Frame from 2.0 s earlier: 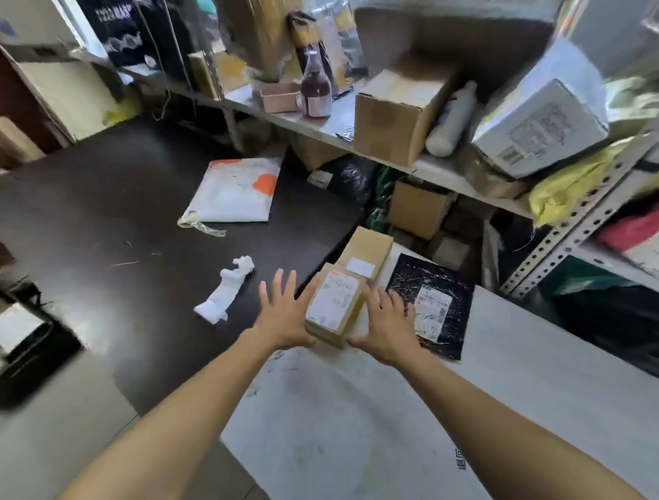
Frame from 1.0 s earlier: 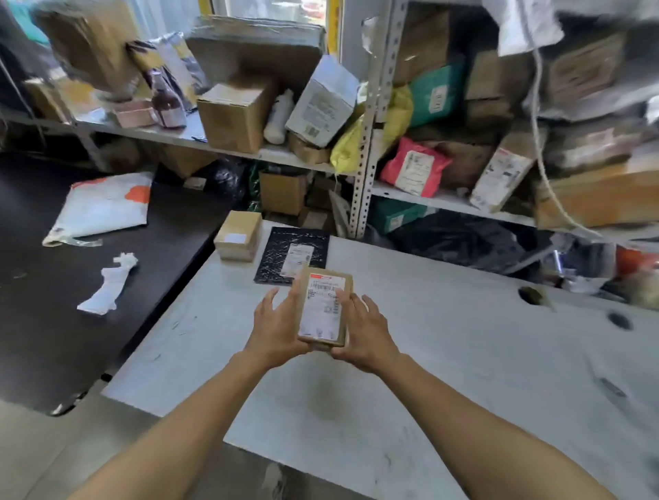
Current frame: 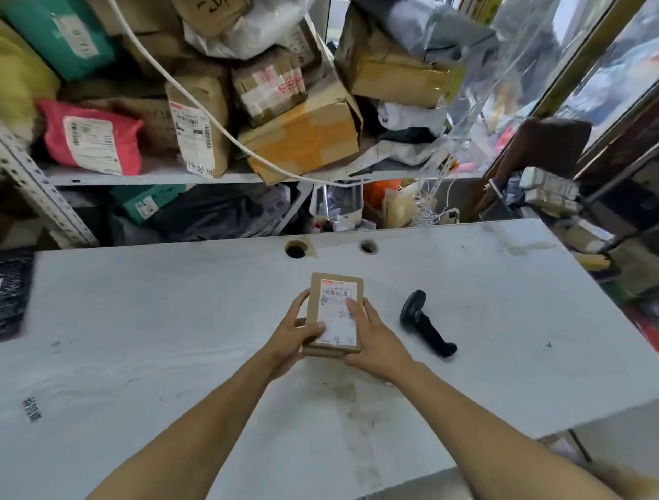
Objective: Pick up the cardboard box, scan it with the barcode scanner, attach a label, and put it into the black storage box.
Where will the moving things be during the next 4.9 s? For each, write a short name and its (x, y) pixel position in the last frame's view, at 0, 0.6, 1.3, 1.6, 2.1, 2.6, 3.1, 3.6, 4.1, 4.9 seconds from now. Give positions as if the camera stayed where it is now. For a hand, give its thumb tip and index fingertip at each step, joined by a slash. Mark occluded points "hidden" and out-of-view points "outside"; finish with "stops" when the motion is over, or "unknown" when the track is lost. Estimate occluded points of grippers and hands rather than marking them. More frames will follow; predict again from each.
cardboard box with red-marked shipping label: (335, 313) (387, 301) (367, 293) (366, 295) (364, 303) (350, 335) (398, 338) stops
black barcode scanner: (424, 323) (427, 310) (459, 303) (472, 292) (448, 301) (429, 316) (460, 326) stops
strip of white return labels: (397, 369) (397, 369) (397, 369) (397, 369) (397, 369) (397, 369) (403, 368) (402, 372) (412, 380) (427, 358)
left hand: (325, 329)/(316, 291) (377, 321)/(348, 286) (362, 308)/(324, 269) (357, 309)/(323, 270) (353, 317)/(324, 288) (331, 343)/(305, 333) (407, 385)/(403, 374) (401, 382)/(394, 370) (419, 383)/(408, 368) (425, 358)/(439, 352)
right hand: (346, 356)/(350, 295) (421, 323)/(428, 290) (447, 290)/(410, 287) (457, 279)/(415, 278) (416, 294)/(404, 283) (414, 334)/(408, 290) (411, 373)/(406, 358) (411, 384)/(404, 368) (418, 381)/(415, 377) (428, 359)/(423, 353)

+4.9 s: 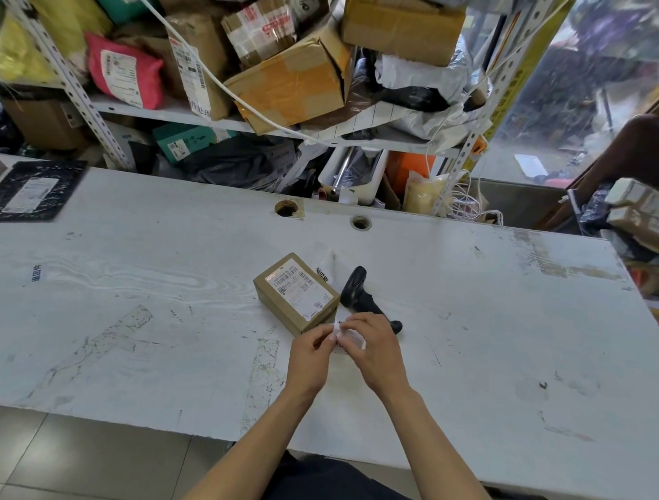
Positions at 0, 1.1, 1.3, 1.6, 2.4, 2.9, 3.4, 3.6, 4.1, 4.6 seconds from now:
cardboard box with red-marked shipping label: (297, 293) (297, 293) (297, 293) (297, 293) (297, 288) (292, 286) (287, 275) stops
strip of white return labels: (342, 333) (336, 356) stops
white return label sticker: hidden hidden (323, 300) (310, 301) (314, 276) (318, 292) (295, 287) (291, 288) (297, 304) (290, 297)
left hand: (336, 330)/(347, 326) (325, 312)/(333, 319) (308, 300)/(318, 304) (297, 301)/(305, 299) (302, 281)/(286, 267) (313, 314)/(265, 290) (283, 291)/(272, 279) (279, 278)/(276, 281) (284, 296)/(274, 298) (277, 325)/(266, 260)
right hand: (339, 332)/(339, 326) (354, 299)/(367, 288) (316, 312)/(336, 283) (314, 299)/(323, 286) (320, 280)/(328, 278) (322, 285)/(330, 296) (298, 281)/(302, 293) (292, 280)/(294, 289) (292, 294)/(319, 286) (294, 325)/(295, 258)

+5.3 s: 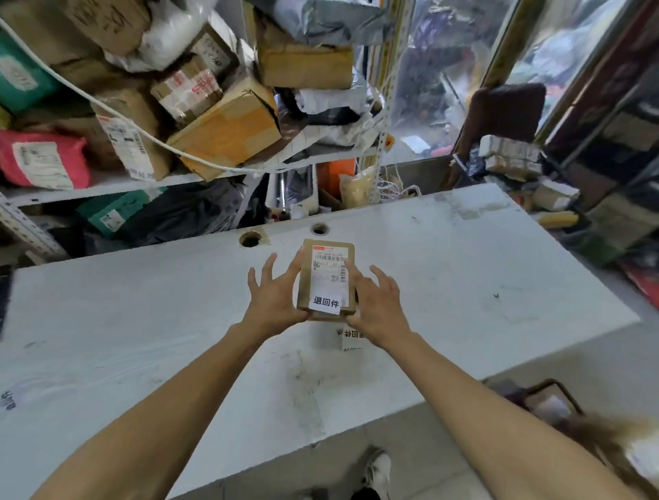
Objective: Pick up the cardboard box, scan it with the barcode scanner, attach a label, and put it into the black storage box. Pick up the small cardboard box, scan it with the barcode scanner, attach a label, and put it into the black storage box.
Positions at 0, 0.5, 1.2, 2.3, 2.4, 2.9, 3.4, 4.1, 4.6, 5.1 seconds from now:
cardboard box with red-marked shipping label: (327, 278) (596, 310) outside outside outside outside outside hidden hidden hidden
white return label sticker: (326, 302) (584, 335) outside outside outside outside outside hidden hidden hidden
left hand: (329, 310)/(300, 244) (554, 335)/(564, 253) outside outside outside outside outside (486, 326)/(476, 258) outside outside
right hand: (339, 309)/(352, 256) (577, 344)/(643, 296) outside outside outside outside outside (493, 321)/(500, 264) (11, 444)/outside outside

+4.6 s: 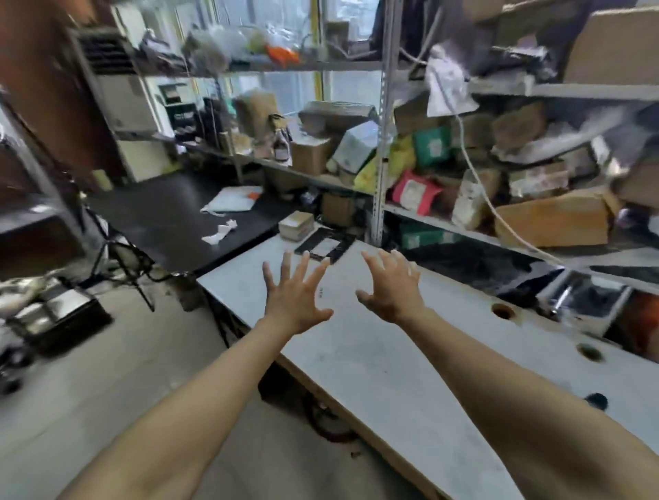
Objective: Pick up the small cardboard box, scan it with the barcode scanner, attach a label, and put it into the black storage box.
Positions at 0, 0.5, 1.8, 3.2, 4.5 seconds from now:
small cardboard box with blue-marked label: (297, 225) (297, 225) (294, 219) (541, 325) (573, 340)
left hand: (334, 306)/(325, 254) (292, 234)/(279, 200) (297, 214)/(295, 213) (557, 336)/(522, 322) (589, 324)/(538, 295)
right hand: (357, 290)/(366, 251) (310, 225)/(313, 199) (309, 223)/(312, 201) (538, 311)/(562, 326) (582, 351)/(567, 338)

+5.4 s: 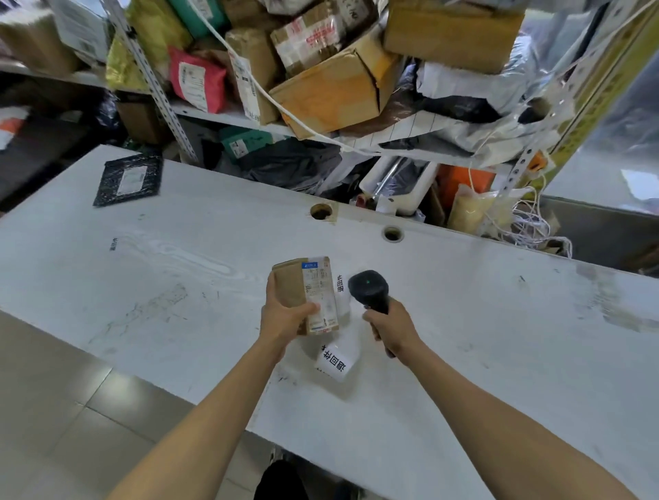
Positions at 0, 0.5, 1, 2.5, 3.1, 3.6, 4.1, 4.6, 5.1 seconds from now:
small cardboard box with blue-marked label: (306, 296) (294, 289) (290, 287) stops
black barcode scanner: (376, 304) (398, 316) (398, 311) (386, 302) stops
strip of white return labels: (336, 357) (336, 357) (336, 357) (335, 349) (330, 331) (334, 338) (330, 344) (322, 341) (327, 343)
left hand: (319, 309)/(284, 272) (313, 301)/(260, 264) (308, 300)/(257, 263) (324, 361)/(321, 344) (311, 337)/(325, 335) (318, 338)/(324, 343) (317, 334)/(321, 339) (308, 330)/(315, 332) (312, 333)/(321, 336)
right hand: (365, 315)/(367, 312) (380, 312)/(379, 315) (381, 307)/(380, 311) (339, 362)/(349, 342) (312, 331)/(322, 329) (317, 336)/(318, 339) (316, 336)/(316, 339) (321, 331)/(314, 331) (312, 326)/(316, 330)

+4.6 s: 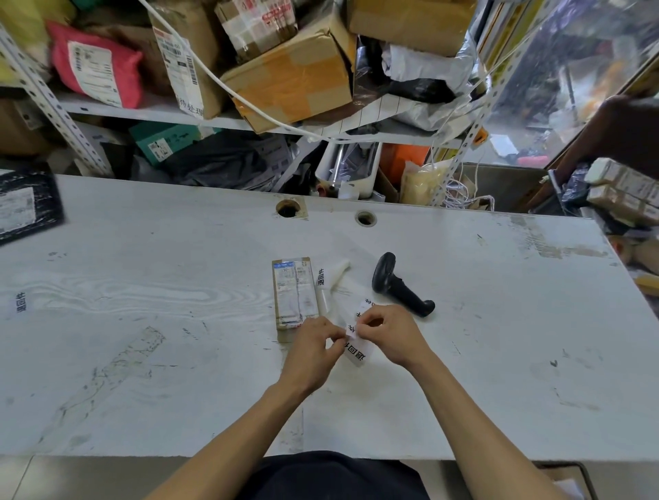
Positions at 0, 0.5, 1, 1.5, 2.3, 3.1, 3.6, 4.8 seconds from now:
small cardboard box with blue-marked label: (295, 297) (295, 297) (295, 297) (295, 297) (295, 297) (296, 297) (300, 294) outside
strip of white return labels: (355, 340) (364, 341) (365, 338) (359, 327) (339, 349) (339, 349) (339, 349) hidden
white return label sticker: hidden hidden hidden hidden (290, 309) (297, 317) (301, 317) outside
left hand: (346, 334)/(351, 334) (354, 336)/(364, 336) (361, 334)/(370, 338) (343, 318)/(348, 313) (282, 303)/(283, 299) (289, 330)/(275, 271) (310, 331)/(276, 259) outside
right hand: (358, 331)/(356, 333) (353, 328)/(356, 332) (364, 324)/(367, 333) (381, 268)/(379, 273) (297, 304)/(302, 310) (308, 316)/(312, 269) (311, 331)/(305, 263) outside

